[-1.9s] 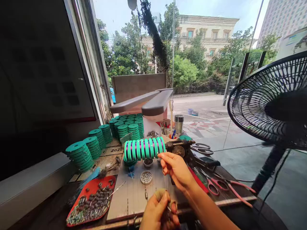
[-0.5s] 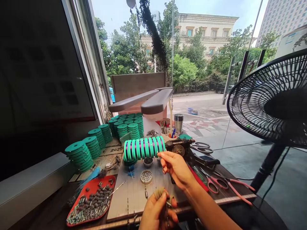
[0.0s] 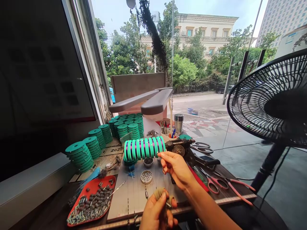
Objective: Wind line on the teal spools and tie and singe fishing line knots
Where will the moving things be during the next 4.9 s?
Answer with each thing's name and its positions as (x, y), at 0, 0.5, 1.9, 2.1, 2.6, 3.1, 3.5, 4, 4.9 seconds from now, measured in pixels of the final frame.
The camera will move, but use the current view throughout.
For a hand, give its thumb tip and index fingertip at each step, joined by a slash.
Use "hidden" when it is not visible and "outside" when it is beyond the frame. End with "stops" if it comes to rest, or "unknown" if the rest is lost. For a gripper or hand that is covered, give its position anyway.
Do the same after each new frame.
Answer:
row of teal spools on a spindle: (144, 148) (144, 148) (144, 148) (143, 151) (144, 152) (140, 152) (144, 151) stops
fishing lines with sinkers: (158, 185) (158, 185) (153, 198) (148, 198) (146, 196) (141, 180) (142, 185) (142, 180) (136, 176)
left hand: (168, 190)/(168, 195) (170, 193)/(169, 198) (124, 175)/(120, 163) (127, 152)/(125, 142) (128, 152)/(127, 141) (130, 139)/(129, 148) (132, 146)/(134, 143) (134, 136)/(134, 138) (131, 144)/(140, 145)
right hand: (160, 153)/(158, 156) (160, 153)/(158, 156) (173, 178)/(168, 170) (159, 138)/(157, 145) (152, 132)/(153, 142) (144, 142)/(143, 147) (144, 134)/(149, 142) (140, 142)/(140, 145) (148, 187)/(143, 188)

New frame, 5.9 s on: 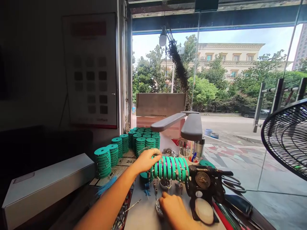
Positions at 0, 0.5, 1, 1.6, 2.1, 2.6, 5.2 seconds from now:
right hand: (167, 205)/(159, 208) (166, 168)/(167, 172) (164, 172)/(166, 174) (164, 169)/(168, 171) (165, 170)/(168, 172) (167, 172)/(169, 173) unknown

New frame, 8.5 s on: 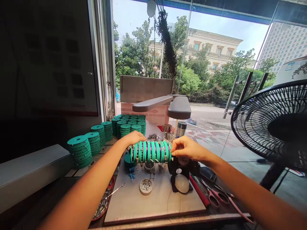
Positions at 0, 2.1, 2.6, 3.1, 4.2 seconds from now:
right hand: (172, 154)/(174, 154) (162, 198)/(161, 203) (163, 154)/(162, 157) (162, 154)/(162, 158) (164, 156)/(162, 160)

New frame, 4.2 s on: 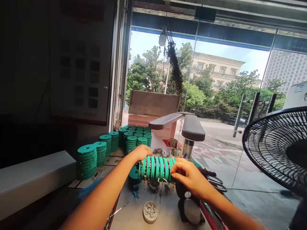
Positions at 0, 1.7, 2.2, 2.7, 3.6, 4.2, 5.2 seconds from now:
left hand: (154, 154)/(152, 156) (142, 173)/(146, 158) (145, 163)/(147, 158) (146, 157)/(146, 159) (146, 156)/(145, 162) (145, 153)/(147, 160) (144, 158)/(146, 157)

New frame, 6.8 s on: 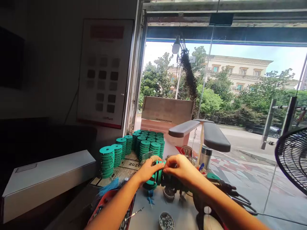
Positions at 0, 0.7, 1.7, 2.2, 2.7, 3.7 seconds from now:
left hand: (165, 164)/(163, 163) (165, 159)/(163, 165) (163, 159)/(164, 161) (168, 170)/(166, 162) (168, 170)/(166, 162) (170, 165)/(166, 163)

